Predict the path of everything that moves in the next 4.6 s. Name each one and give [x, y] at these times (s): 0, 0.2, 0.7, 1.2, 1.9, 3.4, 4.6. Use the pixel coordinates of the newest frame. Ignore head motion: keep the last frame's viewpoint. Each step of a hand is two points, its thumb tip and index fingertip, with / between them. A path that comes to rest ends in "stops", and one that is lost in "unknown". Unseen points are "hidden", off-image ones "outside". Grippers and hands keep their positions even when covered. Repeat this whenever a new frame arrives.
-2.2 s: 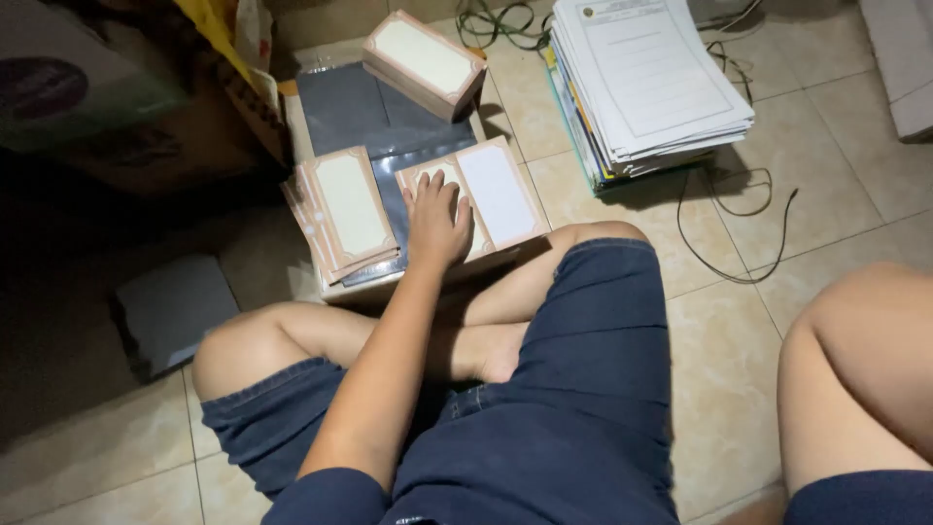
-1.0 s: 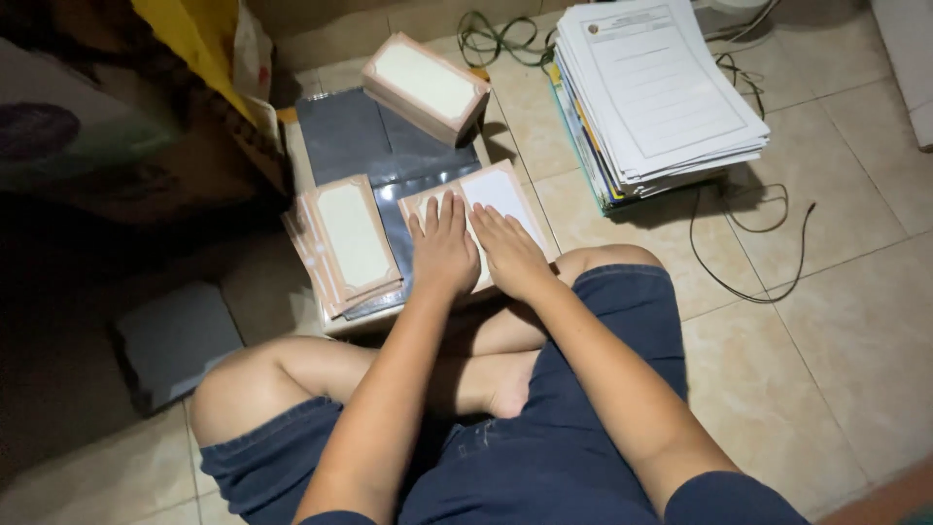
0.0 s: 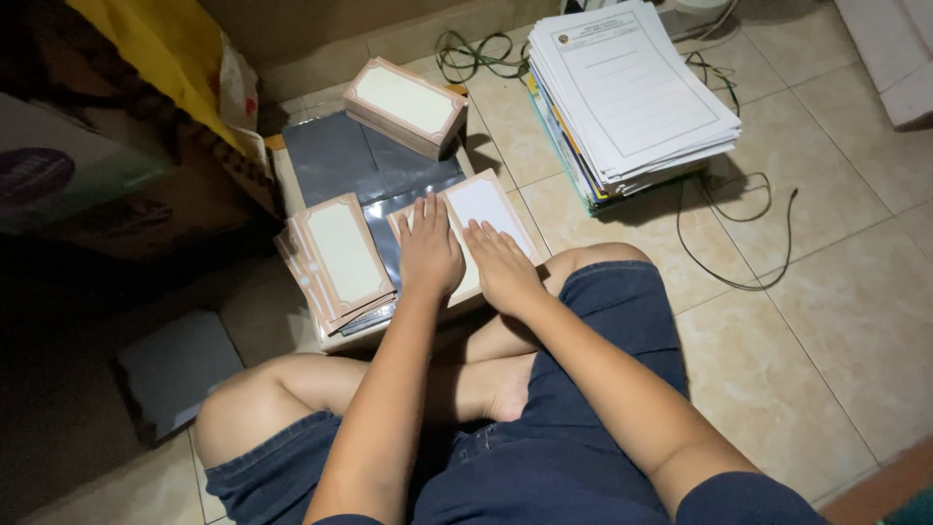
left hand: [450, 232]/[441, 201] [448, 233]/[441, 201] [448, 233]/[441, 201] [451, 230]/[443, 198] [455, 237]/[439, 205] [458, 249]/[442, 218] [461, 250]/[454, 219]
right hand: [486, 258]/[465, 229] [469, 228]/[449, 199] [485, 258]/[454, 229] [486, 265]/[466, 233] [487, 266]/[466, 236] [464, 239]/[445, 207] [489, 260]/[473, 235]

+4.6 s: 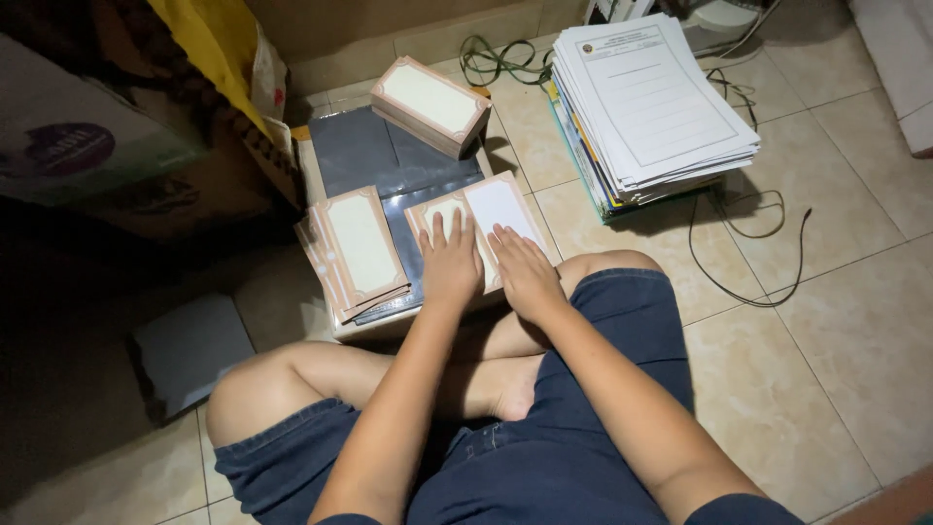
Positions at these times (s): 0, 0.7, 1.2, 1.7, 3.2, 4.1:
pink-bordered invitation card: [452, 249] [358, 234] [362, 249] stops
pink-bordered invitation card: [497, 214] [478, 242] [480, 239] [477, 238] [467, 229] [467, 240]
left hand: [476, 250]/[470, 219] [393, 287]/[403, 244] [478, 459]/[482, 465] [560, 519]/outside [474, 237]/[477, 247] [487, 241]/[482, 242]
right hand: [504, 261]/[488, 236] [507, 252]/[497, 243] [507, 255]/[500, 241] [528, 233]/[525, 217] [484, 264]/[479, 244] [518, 243]/[501, 213]

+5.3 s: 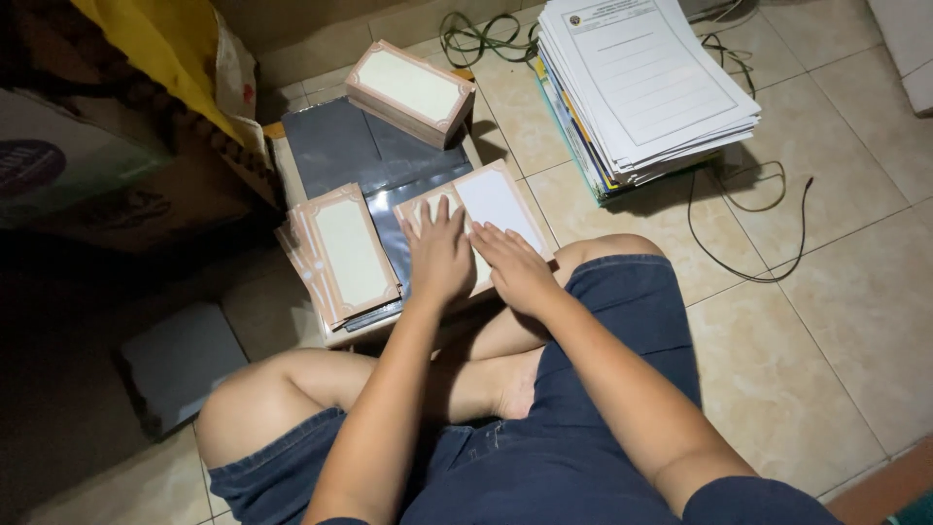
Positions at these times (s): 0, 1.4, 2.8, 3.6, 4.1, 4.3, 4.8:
left hand: [464, 238]/[464, 212] [456, 230]/[442, 197] [457, 228]/[446, 198] [459, 227]/[446, 196] [462, 219]/[452, 188] [470, 223]/[461, 196] [466, 215]/[456, 185]

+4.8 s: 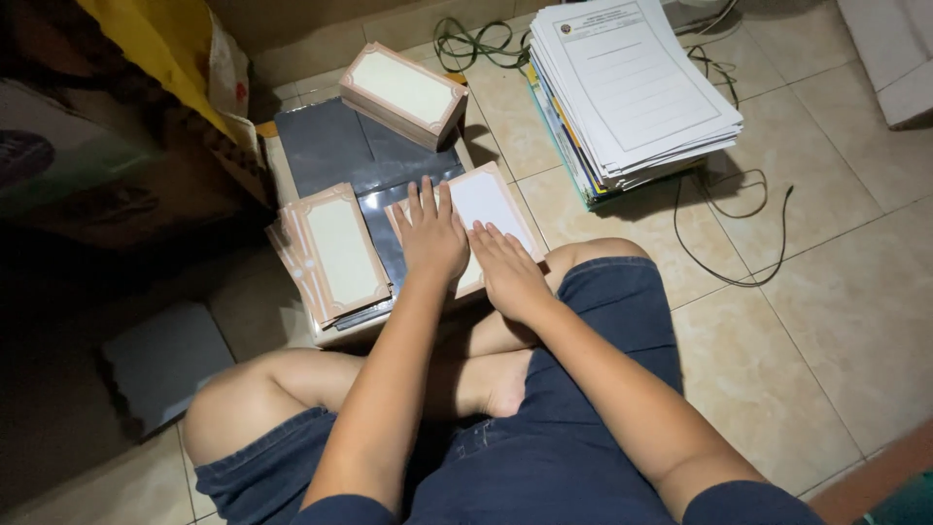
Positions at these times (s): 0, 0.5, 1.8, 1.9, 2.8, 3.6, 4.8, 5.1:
left hand: [454, 216]/[444, 187] [451, 231]/[436, 200] [451, 229]/[437, 197] [451, 229]/[436, 197] [450, 232]/[440, 200] [494, 312]/[475, 249] [453, 316]/[467, 268] [453, 313]/[467, 267]
right hand: [491, 264]/[470, 233] [487, 260]/[465, 230] [523, 436]/[477, 441] [527, 432]/[486, 438] [518, 210]/[505, 243] [496, 238]/[485, 231] [474, 251]/[455, 231] [471, 258]/[449, 236]

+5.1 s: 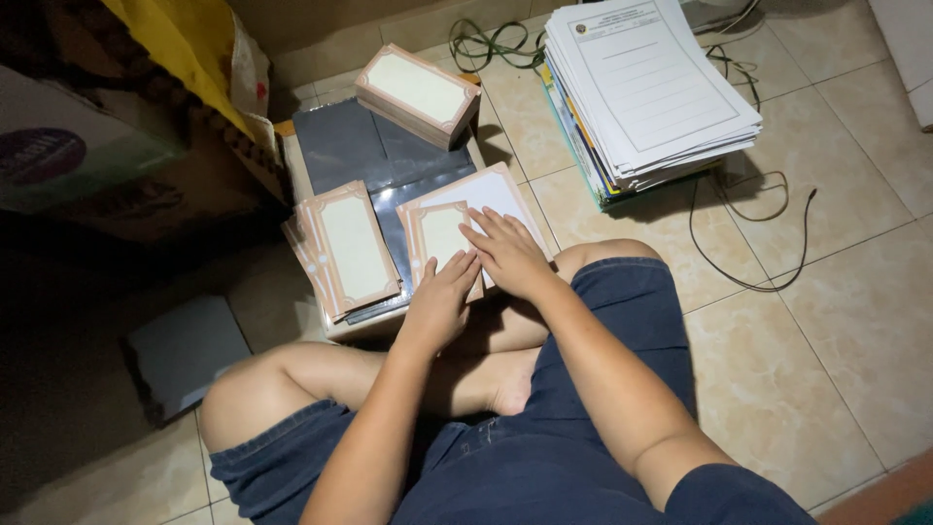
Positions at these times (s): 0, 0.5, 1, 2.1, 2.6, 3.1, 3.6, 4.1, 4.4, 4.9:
pink-bordered invitation card: [446, 255] [361, 213] [347, 246] stops
pink-bordered invitation card: [478, 201] [478, 201] [472, 226] [480, 215] [480, 216] [484, 223] [476, 225] [468, 229] [461, 234] [462, 237]
stack of unfolded pink-bordered cards: [480, 233] [480, 233] [480, 233] [473, 230] [473, 230] [498, 217] stops
left hand: [462, 306]/[477, 261] [411, 303]/[414, 235] [457, 256]/[454, 229] [461, 229]/[464, 218] [459, 231]/[464, 221] [463, 231]/[465, 222] [452, 238]/[455, 230] [451, 234]/[415, 195] [473, 237]/[471, 207] [464, 227]/[458, 195]
right hand: [481, 253]/[461, 231] [484, 247]/[472, 219] [501, 235]/[493, 212] [465, 285]/[466, 236] [493, 246]/[475, 225] [547, 216]/[511, 208] [507, 229]/[502, 206] [491, 254]/[472, 228] [503, 270]/[474, 238] [495, 250]/[473, 222]

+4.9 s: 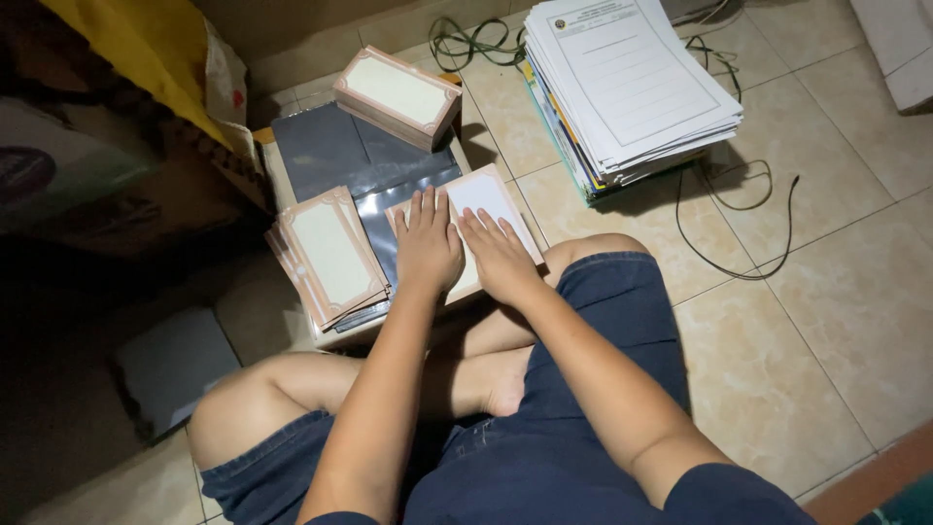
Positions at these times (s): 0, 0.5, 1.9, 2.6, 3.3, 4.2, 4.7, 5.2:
right hand: [482, 250]/[459, 221] [469, 227]/[449, 200] [475, 234]/[455, 204] [485, 254]/[465, 225] [485, 254]/[465, 224] [474, 237]/[453, 205] stops

